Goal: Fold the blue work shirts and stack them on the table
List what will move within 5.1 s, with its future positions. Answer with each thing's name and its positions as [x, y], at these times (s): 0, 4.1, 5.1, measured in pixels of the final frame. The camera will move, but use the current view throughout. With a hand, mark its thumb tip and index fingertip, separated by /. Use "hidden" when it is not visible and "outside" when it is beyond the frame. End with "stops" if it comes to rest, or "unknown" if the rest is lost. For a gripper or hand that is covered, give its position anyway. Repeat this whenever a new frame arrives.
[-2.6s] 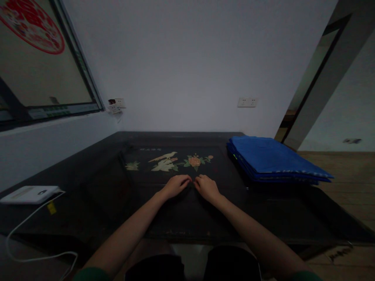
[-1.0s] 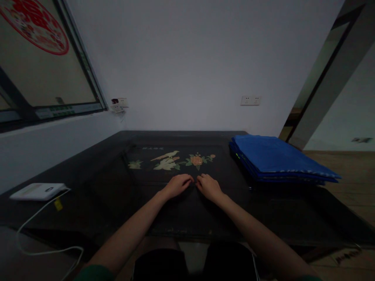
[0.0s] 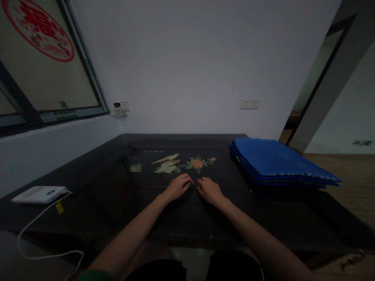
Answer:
light blue work shirt: [276, 159] [196, 164] [199, 199]
left hand: [189, 183]/[193, 185] [172, 89]/[175, 101] [198, 214]/[192, 178]
right hand: [198, 188]/[198, 187] [231, 85]/[236, 96] [196, 186]/[191, 180]

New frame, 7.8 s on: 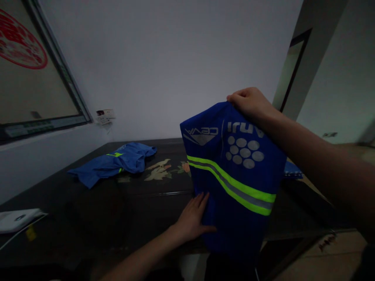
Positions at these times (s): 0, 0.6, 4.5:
royal blue work shirt: [234, 178] [206, 174] [96, 168]
left hand: [215, 228]/[208, 194] [146, 148]/[152, 152] [108, 180]/[105, 174]
right hand: [226, 102]/[233, 110] [244, 128]/[257, 135] unknown

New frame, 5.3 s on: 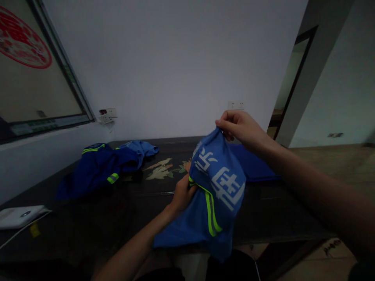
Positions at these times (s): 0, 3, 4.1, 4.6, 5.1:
light blue work shirt: [211, 195] [139, 182] [110, 161] stops
dark blue work shirt: [257, 164] [257, 164] [257, 164] [257, 164] [253, 156]
left hand: [198, 182]/[199, 175] [106, 169]/[105, 157] [121, 177]/[119, 168] [117, 177]/[119, 169] [116, 178]/[112, 166]
right hand: [213, 121]/[222, 126] [203, 113]/[207, 119] [261, 166]/[270, 169] [273, 165]/[271, 166] [272, 152]/[269, 153]

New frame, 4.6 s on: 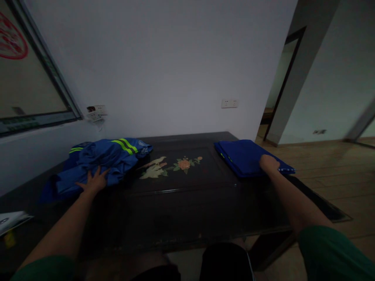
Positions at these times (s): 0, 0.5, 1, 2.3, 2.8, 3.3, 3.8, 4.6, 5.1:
dark blue work shirt: [247, 155] [246, 152] [223, 142] [185, 195] [178, 205] [188, 166] [173, 152] [183, 211] [82, 141]
left hand: [109, 177]/[110, 169] [107, 179]/[103, 167] [201, 177]/[191, 154] [146, 162]/[140, 164] [138, 167]/[138, 169] unknown
right hand: [264, 161]/[263, 161] [263, 148]/[261, 149] [224, 84]/[227, 88] [205, 148]/[212, 151] [216, 175]/[216, 176] [217, 117]/[217, 119] [228, 90]/[226, 89] [193, 196]/[188, 186] [202, 191]/[199, 177]

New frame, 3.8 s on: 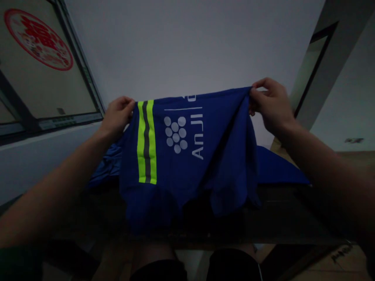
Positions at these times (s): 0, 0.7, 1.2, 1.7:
dark blue work shirt: [187, 152] [196, 209] [111, 139] [111, 153]
left hand: [139, 107]/[140, 110] [200, 218]/[192, 183] [102, 139]/[79, 129] [120, 163]/[116, 156]
right hand: [243, 96]/[241, 95] [204, 196]/[199, 186] [213, 191]/[210, 179] [225, 198]/[221, 195]

